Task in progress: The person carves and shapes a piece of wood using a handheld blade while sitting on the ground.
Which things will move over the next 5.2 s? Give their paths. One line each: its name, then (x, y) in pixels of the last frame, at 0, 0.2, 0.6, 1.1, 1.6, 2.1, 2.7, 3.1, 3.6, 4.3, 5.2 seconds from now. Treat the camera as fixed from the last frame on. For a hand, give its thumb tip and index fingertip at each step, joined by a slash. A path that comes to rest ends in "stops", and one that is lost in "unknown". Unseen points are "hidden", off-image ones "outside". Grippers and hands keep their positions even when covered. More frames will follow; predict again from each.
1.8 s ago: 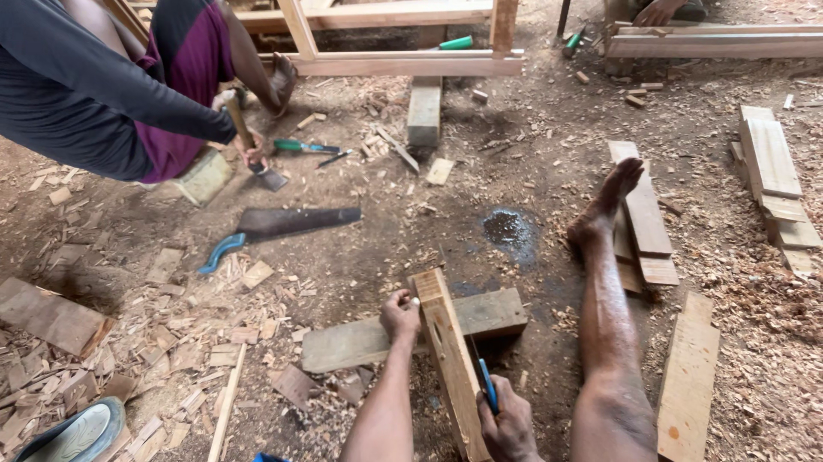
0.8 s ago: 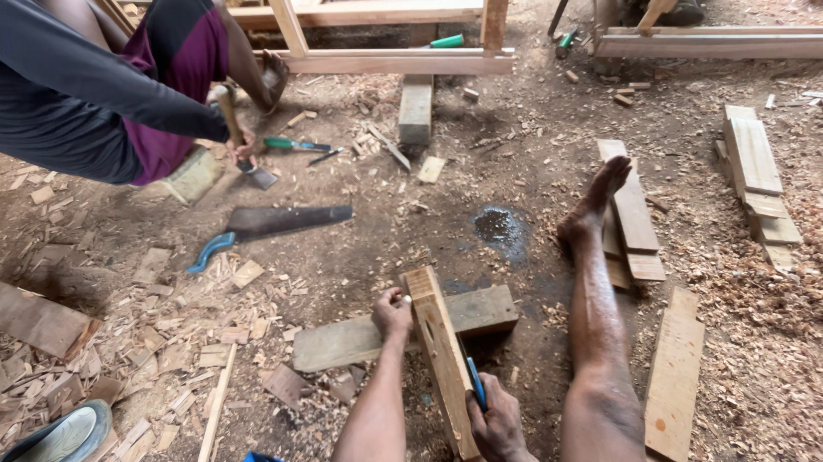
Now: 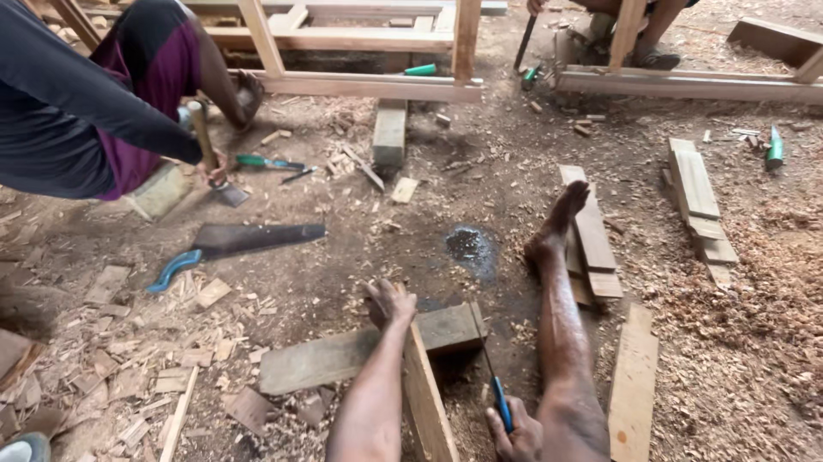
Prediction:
wooden plank with tenon ends: (423, 385) (420, 386) (384, 268) (386, 249) (376, 270) (378, 281) (371, 281) (364, 282) (363, 290) (348, 270) (319, 263)
narrow handsaw with blue handle: (491, 372) (490, 369) (496, 319) (463, 314) (391, 301) (378, 316) (357, 269) (360, 279) (347, 288) (357, 249) (409, 321)
left hand: (411, 290)/(383, 282) (402, 286)/(383, 278) (381, 178)/(378, 158) (361, 194)/(379, 170) (336, 233)/(352, 214) (334, 228)/(350, 221) (325, 232)/(339, 224) (319, 228)/(332, 225) (306, 211)/(313, 216) (321, 224)/(334, 223) (315, 245)/(323, 181)
right hand: (492, 408)/(497, 402) (492, 403)/(498, 402) (522, 388)/(522, 378) (478, 371)/(467, 347) (406, 355)/(396, 331) (387, 369)/(380, 367) (357, 320)/(358, 327) (364, 335)/(361, 351) (359, 339)/(356, 346) (356, 320)/(354, 334) (461, 382)/(464, 384)

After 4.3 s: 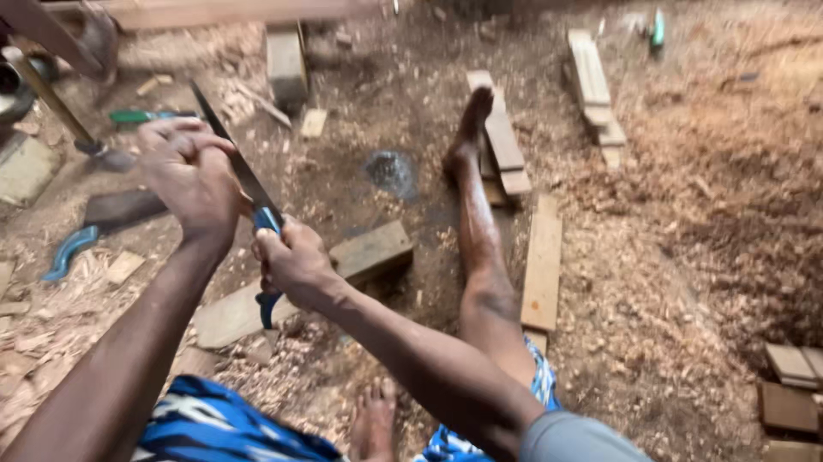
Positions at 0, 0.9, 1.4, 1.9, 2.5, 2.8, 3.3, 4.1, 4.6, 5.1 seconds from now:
wooden plank with tenon ends: (248, 213) (214, 210) (276, 219) (310, 231) (334, 187) (326, 186) (191, 240) (178, 388) (179, 385) (173, 387)
narrow handsaw with blue handle: (251, 189) (326, 256) (369, 240) (327, 195) (367, 162) (348, 138) (374, 208) (262, 328) (244, 322) (247, 329)
left hand: (205, 167)/(219, 164) (204, 192)/(197, 120) (239, 188)/(235, 145) (303, 226)/(304, 172) (347, 208)/(315, 150) (360, 215)/(318, 155) (209, 258)/(165, 211) (237, 332)/(197, 310) (225, 329)/(195, 305) (221, 324)/(195, 304)
right hand: (265, 261)/(266, 275) (384, 302)/(387, 304) (371, 294)/(381, 285) (310, 249)/(316, 201) (327, 211)/(354, 184) (334, 220)/(349, 183) (393, 252)/(389, 219) (288, 346)/(284, 332) (274, 337)/(278, 341) (279, 341)/(280, 344)

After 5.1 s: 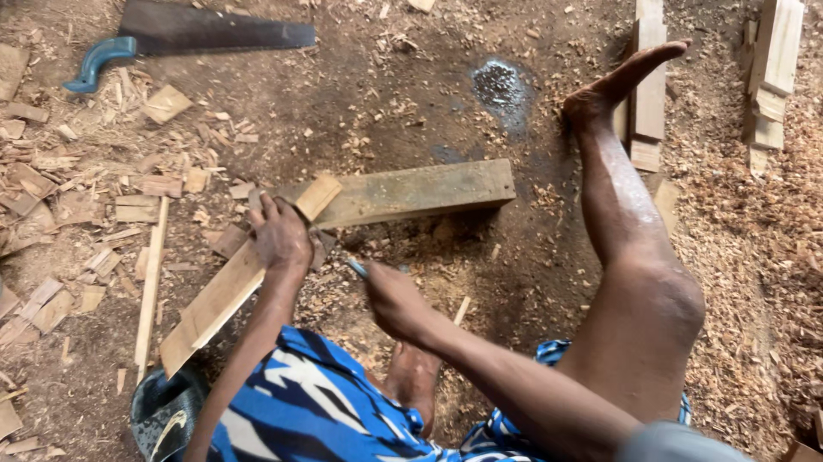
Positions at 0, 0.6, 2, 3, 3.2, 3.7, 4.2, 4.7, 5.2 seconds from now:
wooden plank with tenon ends: (242, 278) (257, 275) (250, 290) (259, 264) (267, 257) (273, 256) (274, 251) (268, 262) (304, 252)
narrow handsaw with blue handle: (339, 253) (375, 269) (357, 260) (399, 256) (384, 248) (354, 229) (352, 230) (424, 229) (446, 248)
left hand: (299, 225)/(277, 194) (309, 240)/(281, 201) (309, 224)/(295, 207) (305, 255)/(264, 213) (299, 251)/(266, 209) (301, 250)/(273, 206) (302, 249)/(275, 206) (297, 253)/(271, 210) (308, 293)/(275, 244)
right hand: (371, 278)/(371, 281) (401, 300)/(403, 301) (395, 283)/(400, 285) (415, 287)/(420, 284) (398, 278)/(405, 276) (368, 260)/(375, 257) (372, 261)/(377, 263) (429, 256)/(429, 260) (469, 280)/(473, 277)

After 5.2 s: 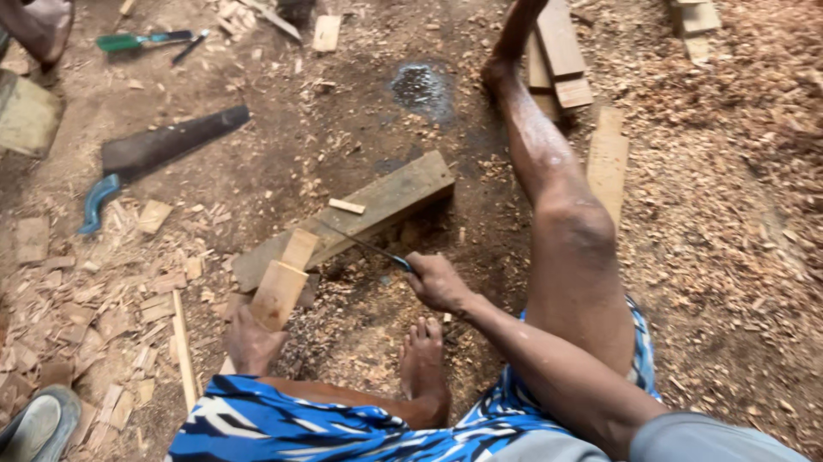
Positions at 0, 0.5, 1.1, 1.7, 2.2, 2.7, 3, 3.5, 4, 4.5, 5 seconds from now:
wooden plank with tenon ends: (273, 302) (157, 281) (297, 290) (344, 254) (428, 231) (446, 284) (446, 294) (423, 286) (412, 247) (382, 231) (385, 226)
narrow handsaw with blue handle: (375, 250) (401, 223) (371, 250) (380, 152) (372, 154) (393, 215) (374, 230) (643, 173) outside (796, 133) (730, 97)
left hand: (288, 335)/(244, 305) (166, 266)/(175, 262) (272, 298)/(285, 282) (351, 316)/(361, 282) (294, 247)/(297, 239) (431, 245)/(401, 186) (461, 262)/(448, 207) (405, 205)/(384, 216) (399, 167)/(371, 174) (332, 132)/(316, 147) (333, 139)/(323, 143)
right hand: (407, 269)/(411, 266) (418, 252)/(423, 249) (393, 277)/(402, 277) (414, 204)/(412, 216) (409, 194)/(417, 182) (427, 244)/(424, 212) (431, 266)/(426, 230) (639, 208)/(640, 183) outside (820, 188)/(812, 195) (782, 174)/(758, 173)

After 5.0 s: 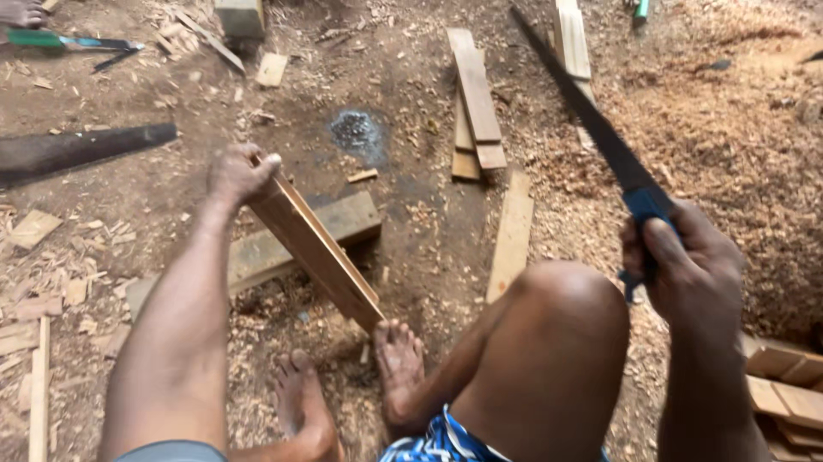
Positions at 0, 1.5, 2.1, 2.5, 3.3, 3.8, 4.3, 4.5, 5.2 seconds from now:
wooden plank with tenon ends: (319, 252) (332, 243) (331, 241) (329, 240) (332, 249) (335, 254) (342, 271) (338, 259) (339, 264)
narrow handsaw with blue handle: (617, 160) (342, 219) (343, 225) (340, 224) (318, 198) (325, 209) (310, 191) (343, 228) (320, 206)
left hand: (275, 157)/(263, 160) (286, 149)/(288, 168) (284, 150)/(289, 168) (281, 151)/(288, 168) (266, 163)/(262, 156) (266, 164)/(263, 158) stops
right hand: (652, 222)/(636, 220) (357, 247)/(356, 229) (356, 253)/(352, 239) (352, 254)/(352, 238) (334, 223)/(332, 218) (340, 230)/(342, 232) (333, 221)/(335, 226) (353, 248)/(352, 239) (339, 228)/(340, 233)

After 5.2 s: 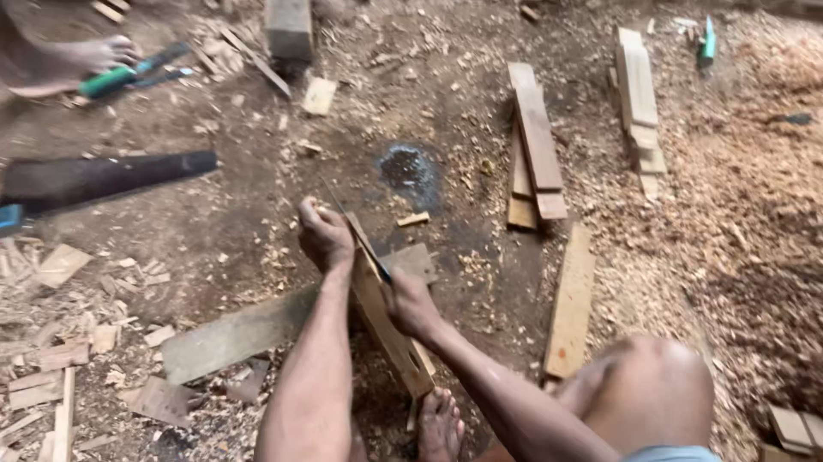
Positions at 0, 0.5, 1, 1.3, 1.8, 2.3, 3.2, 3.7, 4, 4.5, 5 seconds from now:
wooden plank with tenon ends: (386, 314) (391, 300) (387, 294) (380, 281) (382, 289) (373, 287) (379, 289) (380, 286) (368, 281) (375, 289) (374, 288)
narrow handsaw with blue handle: (369, 250) (405, 283) (381, 255) (402, 286) (374, 245) (379, 260) (416, 297) (409, 299) (374, 254) (407, 298) (408, 299)
left hand: (322, 207)/(315, 197) (326, 200)/(323, 191) (325, 199)/(324, 187) (323, 197)/(321, 185) (322, 195)/(321, 183) (324, 199)/(321, 186) (316, 198)/(319, 185) (321, 198)/(320, 184) (317, 197)/(321, 188) (320, 201)/(325, 191) (324, 198)/(332, 193)
right hand: (388, 276)/(389, 280) (412, 304)/(417, 305) (400, 279)/(401, 287) (414, 316)/(415, 316) (393, 285)/(395, 285) (401, 302)/(402, 301) (427, 336)/(435, 337) (421, 333)/(424, 334) (397, 292)/(397, 294) (419, 326)/(423, 329) (423, 334)/(426, 331)

